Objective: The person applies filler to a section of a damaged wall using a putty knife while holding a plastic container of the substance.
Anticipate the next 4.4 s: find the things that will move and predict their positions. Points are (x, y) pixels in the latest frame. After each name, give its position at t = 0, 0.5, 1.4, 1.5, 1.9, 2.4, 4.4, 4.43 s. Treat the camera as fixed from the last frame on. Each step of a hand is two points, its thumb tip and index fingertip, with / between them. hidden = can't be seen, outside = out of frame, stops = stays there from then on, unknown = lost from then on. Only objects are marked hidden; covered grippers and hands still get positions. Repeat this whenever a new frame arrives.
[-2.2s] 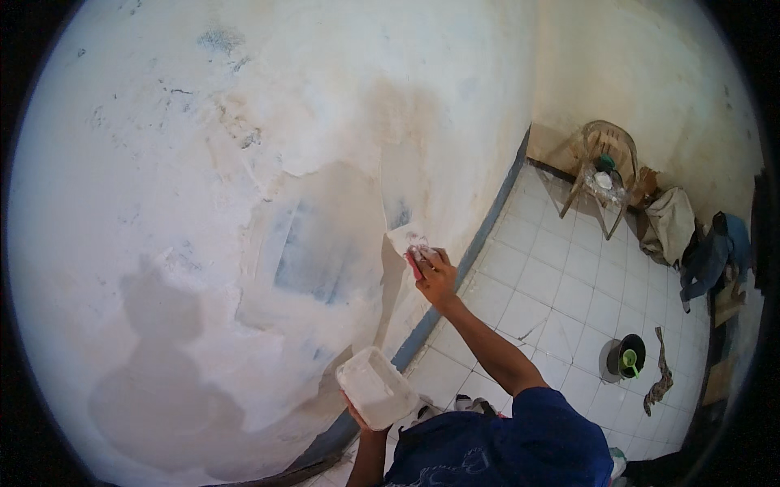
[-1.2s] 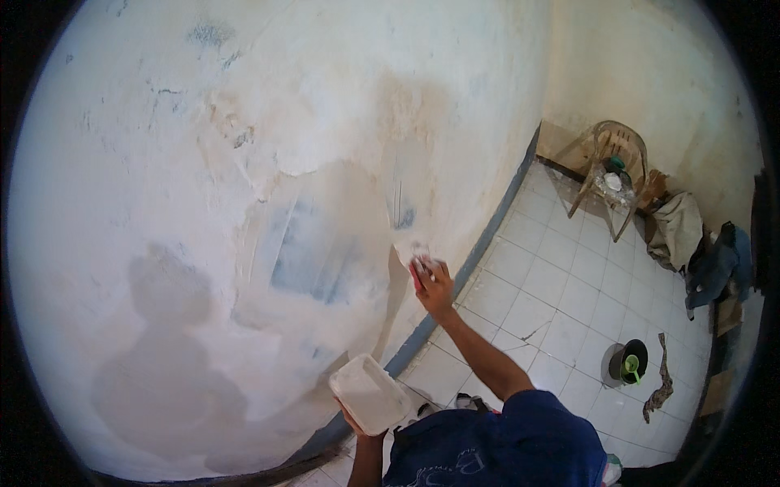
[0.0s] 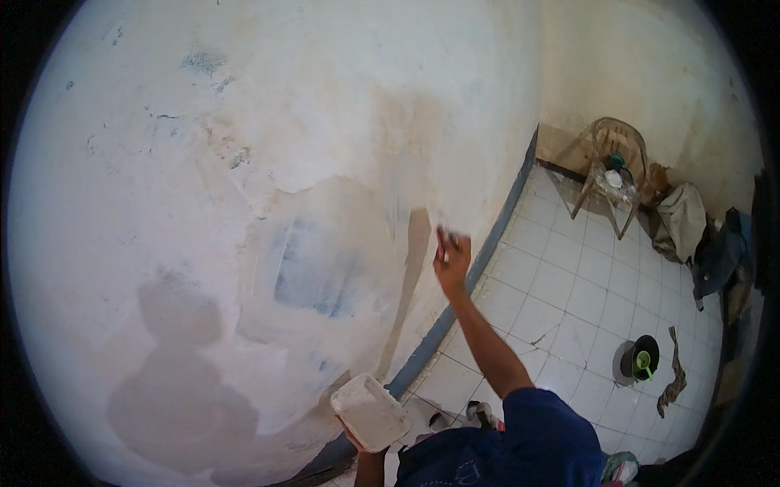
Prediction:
putty knife with red handle: (442, 234) (424, 301) (428, 255) (427, 281) (423, 275) (441, 232) (439, 267) (444, 252)
right hand: (440, 251)/(442, 232) (425, 314)/(423, 300) (428, 272)/(426, 257) (429, 296)/(426, 281) (422, 291)/(419, 276) (439, 250)/(441, 232) (437, 277)/(435, 259) (439, 265)/(437, 246)

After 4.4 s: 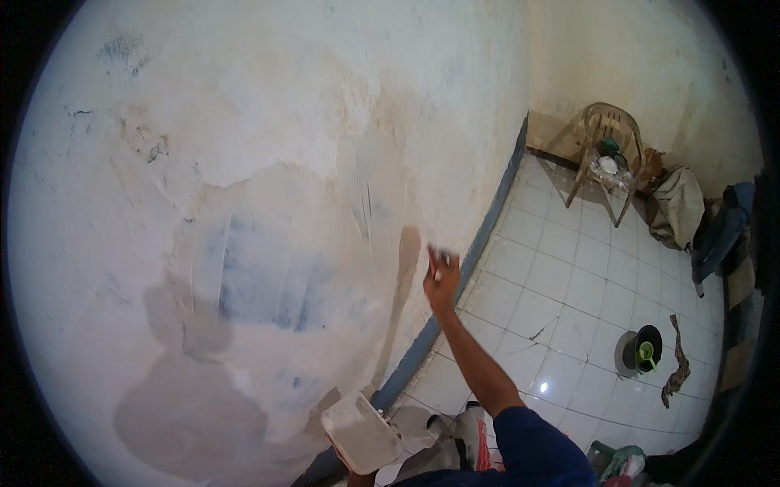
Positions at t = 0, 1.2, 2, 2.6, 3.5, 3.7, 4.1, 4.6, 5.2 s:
putty knife with red handle: (435, 253) (435, 189) (420, 238) (439, 253) (435, 223) (436, 220) (420, 227) (420, 226) (413, 264)
right hand: (430, 268)/(427, 247) (438, 214)/(435, 192) (423, 255)/(416, 238) (439, 264)/(436, 246) (444, 234)/(442, 216) (445, 232)/(439, 217) (426, 246)/(421, 223) (424, 256)/(420, 234) (412, 281)/(414, 262)

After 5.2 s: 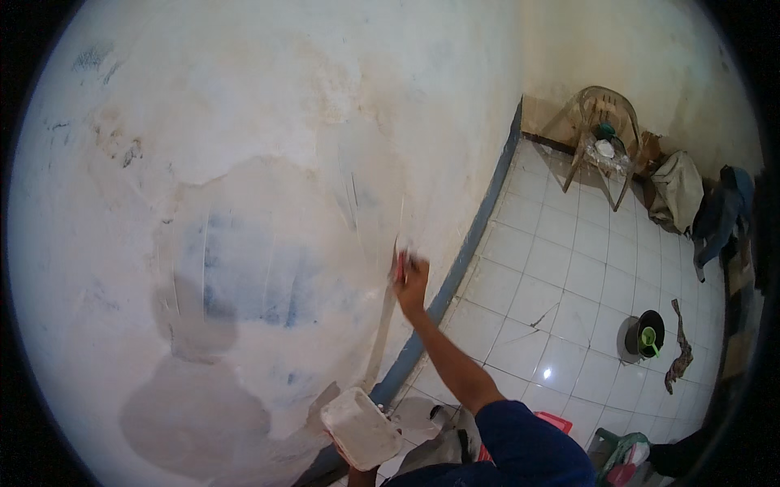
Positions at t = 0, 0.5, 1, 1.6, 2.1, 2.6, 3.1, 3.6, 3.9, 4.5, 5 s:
putty knife with red handle: (403, 256) (414, 220) (409, 224) (417, 239) (407, 237) (418, 204) (420, 230) (427, 207) (426, 264) (430, 237) (423, 275)
right hand: (403, 273)/(404, 253) (426, 237)/(419, 217) (410, 244)/(408, 227) (424, 253)/(416, 237) (407, 253)/(405, 238) (424, 224)/(415, 205) (416, 253)/(416, 237) (433, 230)/(426, 209) (428, 270)/(422, 258) (430, 254)/(426, 233) (424, 283)/(418, 270)

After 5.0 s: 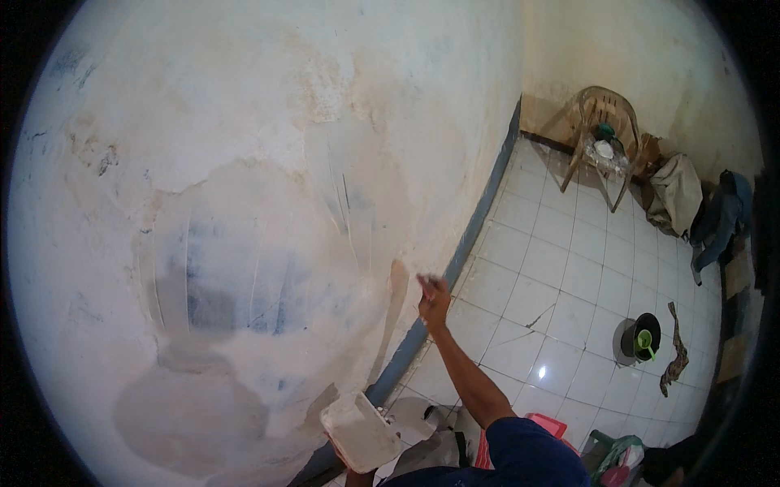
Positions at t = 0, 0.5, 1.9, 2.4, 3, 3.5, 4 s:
putty knife with red handle: (423, 279) (429, 287) (404, 280) (412, 276) (415, 244) (412, 234) (401, 246)
right hand: (425, 287)/(418, 274) (421, 293)/(416, 281) (409, 290)/(406, 278) (412, 286)/(411, 271) (422, 260)/(413, 242) (410, 257)/(409, 234) (396, 271)/(398, 250)

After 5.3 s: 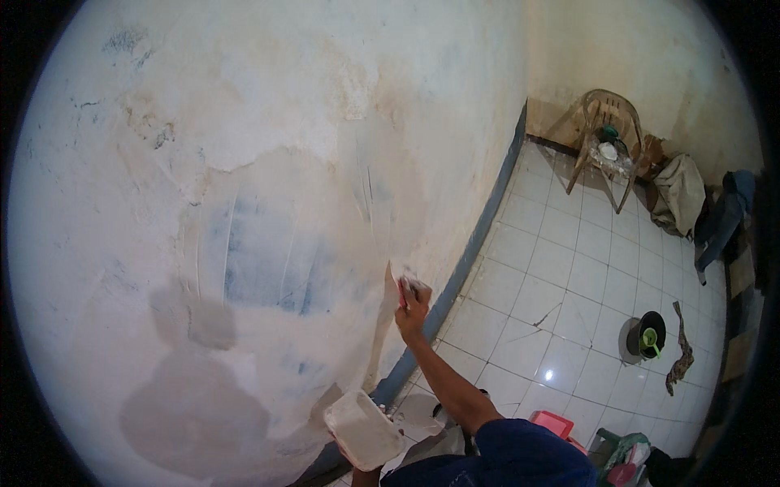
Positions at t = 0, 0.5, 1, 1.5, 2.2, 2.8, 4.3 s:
putty knife with red handle: (405, 282) (421, 237) (429, 238) (435, 222) (419, 283) (442, 220) (425, 214)
right hand: (410, 294)/(404, 277) (426, 258)/(417, 238) (419, 261)/(423, 240) (434, 243)/(433, 221) (428, 293)/(421, 280) (446, 235)/(441, 217) (433, 234)/(427, 213)

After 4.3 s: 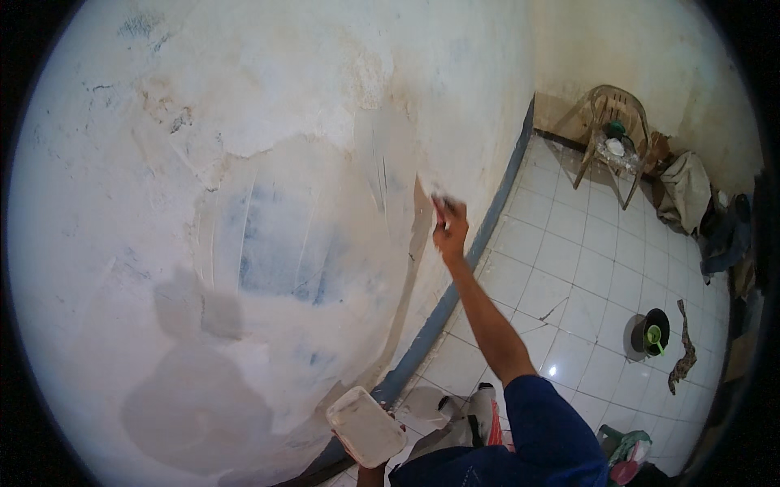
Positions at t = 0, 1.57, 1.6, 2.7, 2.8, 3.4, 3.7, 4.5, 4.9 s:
putty knife with red handle: (439, 200) (444, 276) (443, 263) (443, 266) (430, 269) (410, 302) (443, 263) (422, 304) (419, 286)
right hand: (446, 220)/(440, 198) (443, 287)/(441, 271) (444, 280)/(441, 263) (438, 285)/(437, 266) (431, 288)/(430, 270) (413, 313)/(410, 299) (442, 278)/(439, 262) (424, 312)/(422, 300) (421, 302)/(416, 285)

